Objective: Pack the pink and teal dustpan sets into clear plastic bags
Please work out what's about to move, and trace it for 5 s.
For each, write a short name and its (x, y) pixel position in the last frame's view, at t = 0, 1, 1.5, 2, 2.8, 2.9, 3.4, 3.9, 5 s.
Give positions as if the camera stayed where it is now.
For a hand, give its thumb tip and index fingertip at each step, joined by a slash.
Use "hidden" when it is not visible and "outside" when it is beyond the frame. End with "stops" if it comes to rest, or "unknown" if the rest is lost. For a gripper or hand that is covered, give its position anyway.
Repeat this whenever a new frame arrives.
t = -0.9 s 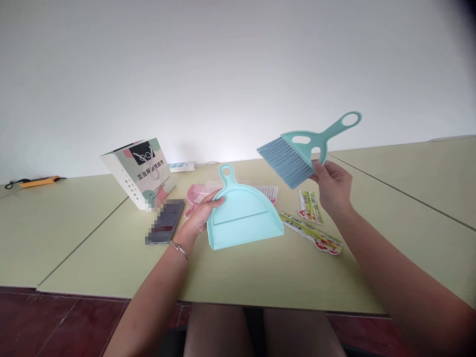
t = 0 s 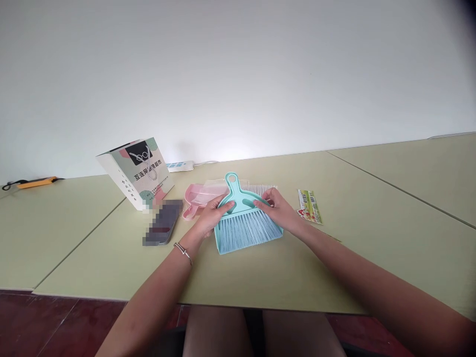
teal dustpan: (246, 220) (242, 220) (242, 219) (240, 217) (241, 216) (241, 216) (254, 202) (277, 186) (268, 204)
teal hand brush: (244, 213) (240, 213) (240, 213) (237, 210) (237, 206) (237, 206) (248, 197) (273, 182) (263, 202)
yellow-green paper label: (309, 206) (309, 206) (308, 211) (299, 195) (246, 221) (247, 220) (254, 204) (277, 186) (264, 202)
clear plastic bag: (215, 186) (215, 186) (215, 186) (215, 186) (215, 186) (215, 186) (215, 186) (221, 199) (214, 194)
left hand: (237, 202)/(236, 196) (231, 199)/(232, 199) (229, 198)/(230, 198) (228, 196)/(228, 197) (241, 216)/(232, 199) (241, 214)/(231, 198) (233, 199)/(227, 189) (234, 217)/(230, 205) (224, 208)/(222, 201)
right hand: (254, 199)/(261, 200) (278, 187)/(278, 189) (298, 201)/(306, 194) (296, 177)/(309, 182) (249, 208)/(258, 207) (249, 207)/(257, 206) (257, 194)/(257, 190) (278, 183)/(279, 180) (268, 194)/(269, 194)

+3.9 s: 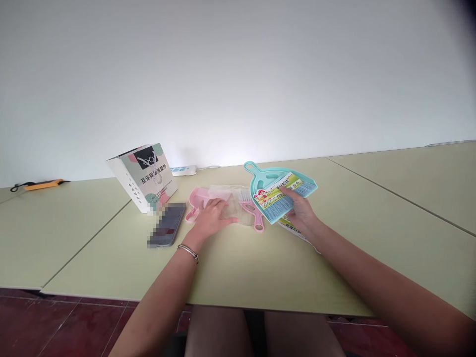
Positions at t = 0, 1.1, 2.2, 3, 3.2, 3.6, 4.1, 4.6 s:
teal dustpan: (278, 190) (269, 208) (253, 208) (262, 193) (259, 197) (251, 197) (249, 198) (247, 193)
teal hand brush: (274, 186) (265, 206) (248, 202) (258, 188) (255, 191) (247, 193) (246, 195) (245, 189)
yellow-green paper label: (277, 189) (267, 203) (256, 206) (263, 194) (260, 195) (249, 196) (248, 195) (247, 192)
clear plastic bag: (225, 201) (218, 197) (237, 182) (245, 176) (248, 178) (245, 184) (245, 191) (247, 195)
left hand: (236, 220)/(232, 209) (226, 211)/(224, 204) (247, 212)/(252, 207) (229, 195)/(223, 189) (252, 207)/(244, 198) (238, 202)/(234, 199) (228, 192)/(231, 201) (236, 201)/(232, 202)
right hand: (279, 188)/(280, 185) (269, 199)/(270, 198) (252, 204)/(251, 200) (267, 193)/(268, 192) (262, 195)/(262, 194) (269, 189)/(279, 191) (260, 197)/(261, 198) (259, 201)/(258, 197)

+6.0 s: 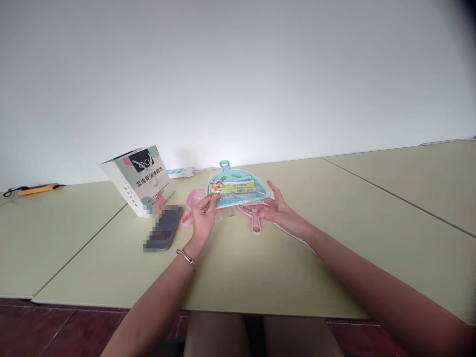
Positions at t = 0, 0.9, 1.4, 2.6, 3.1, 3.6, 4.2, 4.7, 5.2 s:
teal dustpan: (237, 187) (259, 182) (307, 187) (308, 193) stops
teal hand brush: (234, 183) (257, 178) (305, 184) (305, 190) stops
pink dustpan: (196, 200) (196, 200) (196, 200) (196, 200) (206, 202) (208, 187) (239, 249) (238, 224) (254, 229)
pink brush with white bristles: (254, 210) (254, 210) (254, 209) (255, 244) (258, 212) (263, 203) (253, 228) (259, 212) (252, 220)
yellow-green paper label: (233, 186) (257, 184) (305, 189) (305, 195) stops
clear plastic bag: (237, 191) (259, 184) (307, 189) (309, 196) stops
left hand: (219, 197)/(222, 198) (234, 204)/(221, 188) (253, 238)/(257, 235) (228, 207)/(228, 208) (199, 215)/(191, 211) (192, 199)/(190, 191) (223, 218)/(228, 204) (233, 205)/(238, 203) (238, 207)/(246, 202)
right hand: (255, 213)/(261, 182) (277, 184)/(278, 186) (327, 186)/(325, 189) (252, 230)/(246, 228) (261, 200)/(261, 203) (269, 192)/(267, 195) (254, 213)/(264, 217) (261, 197)/(262, 201) (257, 200)/(254, 197)

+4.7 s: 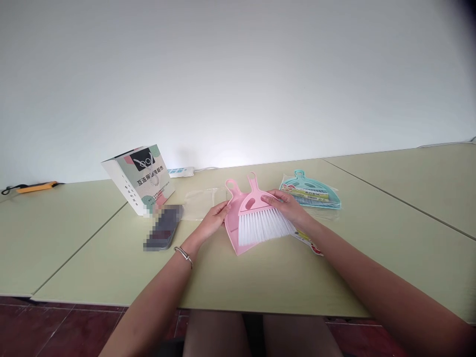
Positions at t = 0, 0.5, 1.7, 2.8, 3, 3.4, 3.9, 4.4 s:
pink dustpan: (239, 223) (255, 228) (255, 233) (243, 232) (241, 230) (242, 230) (242, 231) (241, 224)
pink brush with white bristles: (260, 211) (253, 219) (251, 225) (241, 224) (239, 222) (239, 222) (239, 223) (237, 217)
yellow-green paper label: (308, 242) (308, 242) (308, 242) (308, 242) (310, 235) (312, 235) (311, 236) (264, 207)
left hand: (234, 205)/(239, 202) (240, 206)/(246, 201) (237, 209)/(239, 220) (233, 205)/(232, 213) (232, 205)/(230, 213) (231, 205)/(229, 213) (231, 205)/(227, 214) (232, 202)/(231, 209)
right hand: (262, 197)/(263, 201) (258, 200)/(255, 197) (250, 208)/(251, 214) (289, 227)/(297, 216) (290, 233)/(302, 225) (291, 233)/(281, 213) (289, 230)/(285, 218) (250, 215)/(262, 209)

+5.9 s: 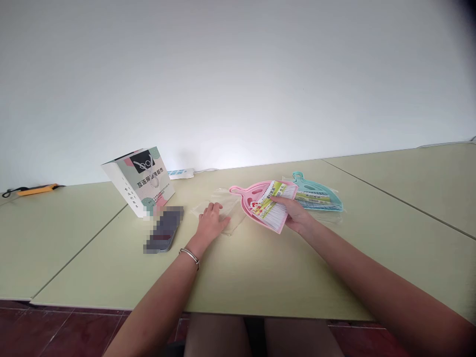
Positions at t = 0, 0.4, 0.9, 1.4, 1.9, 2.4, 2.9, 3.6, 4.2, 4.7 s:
pink dustpan: (266, 204) (267, 210) (256, 212) (254, 210) (252, 207) (253, 207) (248, 215) (242, 205) (244, 199) (246, 192)
pink brush with white bristles: (261, 201) (261, 208) (252, 208) (249, 205) (248, 202) (249, 203) (246, 209) (241, 202) (243, 197) (244, 188)
yellow-green paper label: (269, 199) (267, 207) (257, 207) (256, 205) (255, 203) (256, 204) (249, 213) (243, 203) (244, 198) (246, 188)
clear plastic bag: (220, 209) (214, 207) (227, 194) (238, 194) (243, 196) (242, 194) (243, 202) (242, 204) (244, 201) (246, 193)
left hand: (227, 216)/(225, 213) (212, 210)/(215, 212) (238, 212)/(243, 215) (243, 214)/(248, 217) (215, 195)/(198, 194) (251, 214)/(249, 209) (233, 208)/(238, 211) (234, 212)/(231, 206) (233, 212)/(229, 207) (235, 212)/(218, 195)
right hand: (267, 198)/(268, 192) (266, 206)/(264, 199) (257, 205)/(256, 201) (256, 204)/(254, 201) (256, 202)/(258, 198) (256, 201)/(258, 199) (258, 208)/(261, 208) (262, 210)/(261, 203) (262, 203)/(264, 201) (268, 200)/(269, 190)

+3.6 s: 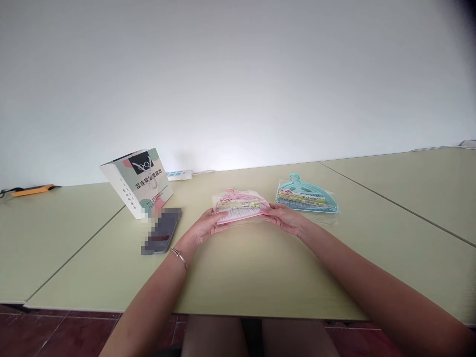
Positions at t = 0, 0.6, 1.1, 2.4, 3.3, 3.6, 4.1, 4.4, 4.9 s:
pink dustpan: (240, 207) (242, 201) (244, 194) (236, 211) (241, 205) (243, 211) (242, 208) (247, 209) (276, 182)
pink brush with white bristles: (239, 204) (241, 199) (242, 190) (233, 206) (237, 202) (239, 208) (237, 205) (242, 207) (272, 179)
yellow-green paper label: (241, 205) (242, 200) (244, 191) (235, 206) (240, 202) (245, 210) (243, 206) (253, 208) (278, 192)
clear plastic bag: (240, 206) (243, 203) (244, 196) (237, 217) (244, 208) (247, 212) (243, 209) (246, 209) (211, 198)
left hand: (232, 213)/(229, 208) (231, 214)/(227, 209) (233, 214)/(217, 197) (221, 201)/(215, 200) (217, 196)/(213, 208) (211, 194)/(219, 203) (221, 205)/(220, 206) (227, 211)/(225, 210) (187, 200)/(179, 195)
right hand: (260, 212)/(259, 205) (260, 205)/(262, 203) (265, 202)/(267, 193) (263, 198)/(263, 196) (259, 203)/(258, 202) (260, 205)/(260, 205) (261, 204)/(260, 203) (261, 205)/(262, 204) (291, 183)/(294, 183)

